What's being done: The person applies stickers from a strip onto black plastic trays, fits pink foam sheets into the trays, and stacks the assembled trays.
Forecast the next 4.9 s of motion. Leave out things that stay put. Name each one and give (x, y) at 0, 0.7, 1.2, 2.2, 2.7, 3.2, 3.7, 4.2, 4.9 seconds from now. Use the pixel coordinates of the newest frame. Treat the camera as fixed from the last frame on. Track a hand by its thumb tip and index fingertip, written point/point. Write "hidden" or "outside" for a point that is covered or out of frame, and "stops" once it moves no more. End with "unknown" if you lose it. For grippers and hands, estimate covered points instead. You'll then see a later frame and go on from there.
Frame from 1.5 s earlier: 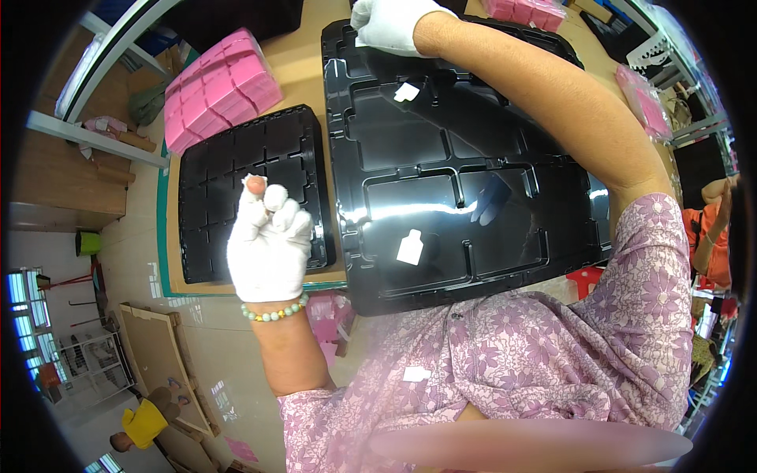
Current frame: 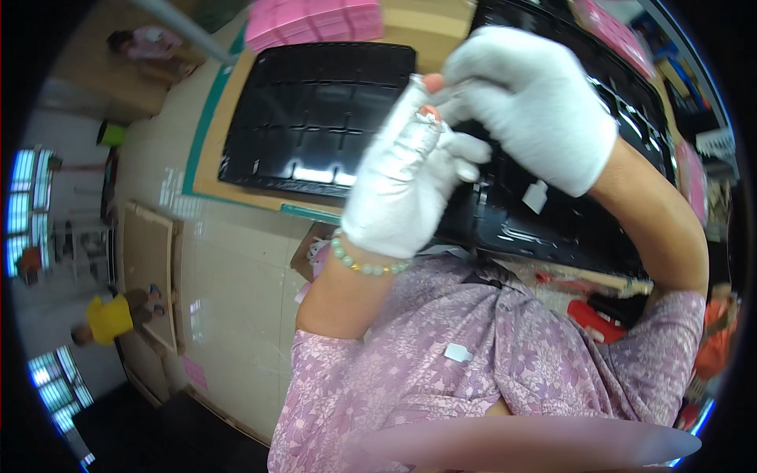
pink foam sheet: (643, 203) (643, 203) (643, 203) (643, 203) (643, 203) (643, 203) (636, 211) (633, 207) (685, 243)
left hand: (418, 101)/(442, 80) (401, 156)/(403, 142) (430, 267)/(444, 276) (363, 259)/(362, 246) (261, 212)/(237, 187) (560, 317)/(597, 279) (574, 271)/(565, 241) (576, 269)/(572, 265) (598, 177)/(598, 196)
right hand: (460, 85)/(453, 75) (556, 194)/(540, 189) (488, 274)/(503, 273) (554, 107)/(537, 94) (649, 236)/(651, 226) (578, 232)/(582, 225) (568, 221)/(569, 217) (571, 213)/(567, 206) (584, 323)/(586, 316)

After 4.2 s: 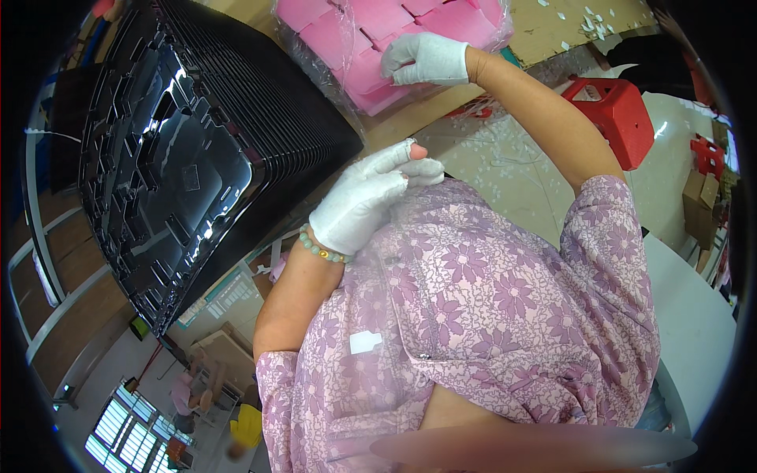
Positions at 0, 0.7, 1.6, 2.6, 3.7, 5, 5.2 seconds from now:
pink foam sheet: (390, 33) (422, 51) (193, 170) (208, 144) (198, 140) (142, 234) (156, 202)
left hand: (406, 173)/(420, 152) (347, 40)/(387, 41) (79, 173)/(90, 155) (83, 164)/(64, 167) unknown
right hand: (394, 80)/(387, 74) (489, 204)/(481, 198) unknown

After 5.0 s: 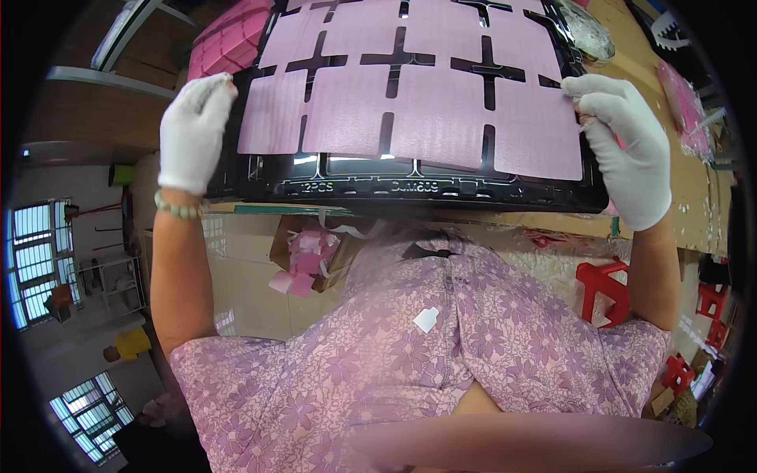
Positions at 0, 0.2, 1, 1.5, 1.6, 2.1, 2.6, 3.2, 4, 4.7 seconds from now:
black plastic tray: (400, 71) (400, 71) (400, 71) (400, 71) (400, 71) (400, 71) (400, 71) (400, 71) (400, 71) outside
pink foam sheet: (400, 77) (403, 76) (428, 83) (454, 96) (454, 92) (415, 70) (415, 70) (415, 70) (415, 70) outside
left hand: (230, 89)/(235, 77) (258, 71)/(258, 60) (238, 56)/(265, 50) (256, 124)/(278, 83) (252, 128)/(272, 86) (283, 23)/outside (444, 25)/outside (461, 173)/(458, 41) (404, 250)/(402, 151) (281, 54)/(221, 43)
right hand: (578, 120)/(575, 113) (592, 98)/(583, 82) (578, 127)/(567, 91) (588, 129)/(586, 90) (592, 119)/(592, 84) (580, 31)/(571, 7) (564, 3)/outside (615, 69)/(610, 30) (669, 187)/(661, 155) unknown

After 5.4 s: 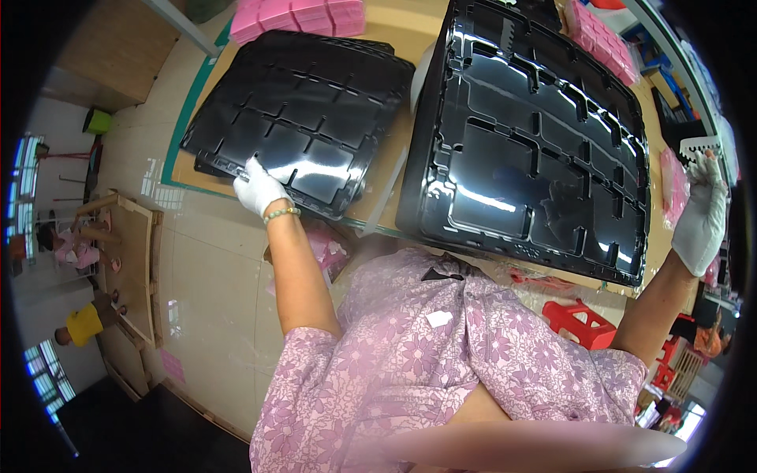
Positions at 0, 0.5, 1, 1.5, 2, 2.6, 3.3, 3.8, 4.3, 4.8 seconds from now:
black plastic tray: (302, 124) (293, 117) (374, 87) stops
white sticker strip: (698, 144) (698, 144) (698, 144) outside outside outside outside outside (498, 3) outside
small white sticker: hidden hidden hidden hidden outside (475, 28) (489, 30) stops
small white sticker: hidden hidden hidden hidden hidden hidden hidden hidden (566, 25) (642, 126)
left hand: (248, 154)/(249, 164) (259, 171)/(243, 195) (279, 68)/(253, 60) outside unknown
right hand: (716, 181)/(705, 151) (721, 190)/(711, 159) (651, 94)/(634, 76) (527, 6)/(518, 1) outside (475, 26)/(482, 26) (498, 13)/(484, 2) (563, 40)/(561, 30) (525, 25)/(513, 14) (616, 118)/(623, 118)

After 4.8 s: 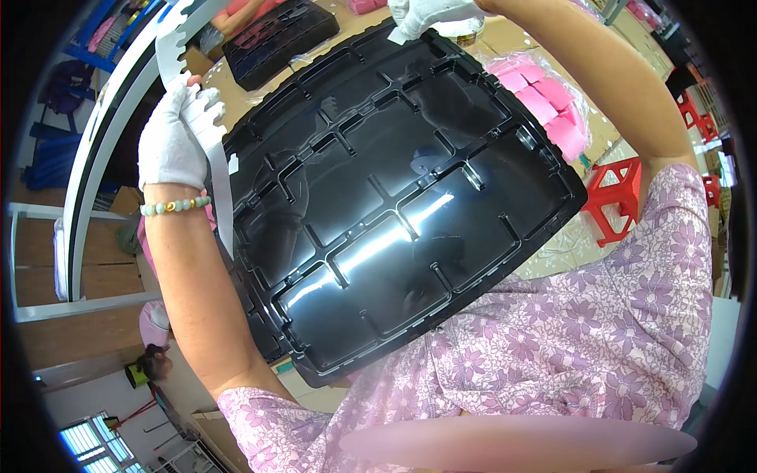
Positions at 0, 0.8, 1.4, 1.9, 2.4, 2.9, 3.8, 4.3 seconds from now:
white sticker strip: (207, 124) (224, 117) (227, 208) (243, 211) (252, 132) (170, 147) (197, 56) (197, 56)
small white sticker: hidden (237, 115) (281, 328) (326, 333) stops
small white sticker: hidden hidden hidden hidden (249, 125) (343, 132) hidden hidden
left hand: (180, 81)/(197, 78) (190, 68)/(215, 61) (172, 84)/(186, 79) (204, 56)/(222, 52) (234, 64)/(255, 62) (174, 95)/(181, 90) (451, 283)/(476, 257) (447, 259)/(462, 223)
right hand: (397, 44)/(409, 31) (251, 120)/(262, 113) (276, 310)/(293, 296) (343, 292)/(345, 272) (253, 129)/(261, 127) (387, 134)/(401, 106) (534, 167)/(524, 159) (524, 180)/(523, 173)

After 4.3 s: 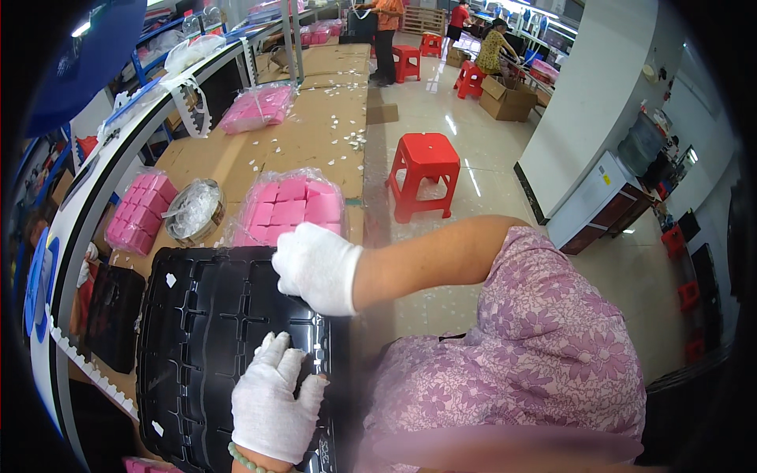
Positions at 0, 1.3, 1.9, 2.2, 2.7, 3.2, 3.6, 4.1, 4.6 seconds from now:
small white sticker: (157, 428) (157, 428) (157, 428) (157, 428) (157, 428) (157, 428) (152, 372) hidden hidden
left hand: (312, 382)/(297, 359) (273, 349)/(260, 313) (198, 415)/(177, 401) (193, 427)/(173, 418) (157, 401)/(163, 382) outside outside outside/(221, 465) (260, 466)/(240, 454)
right hand: (307, 296)/(305, 292) (290, 269)/(292, 274) (178, 262)/(179, 268) (179, 261)/(178, 266) (183, 376)/(174, 372) (153, 371)/(154, 368) (153, 366)/(151, 366) (160, 401)/(157, 394) (253, 355)/(248, 362)

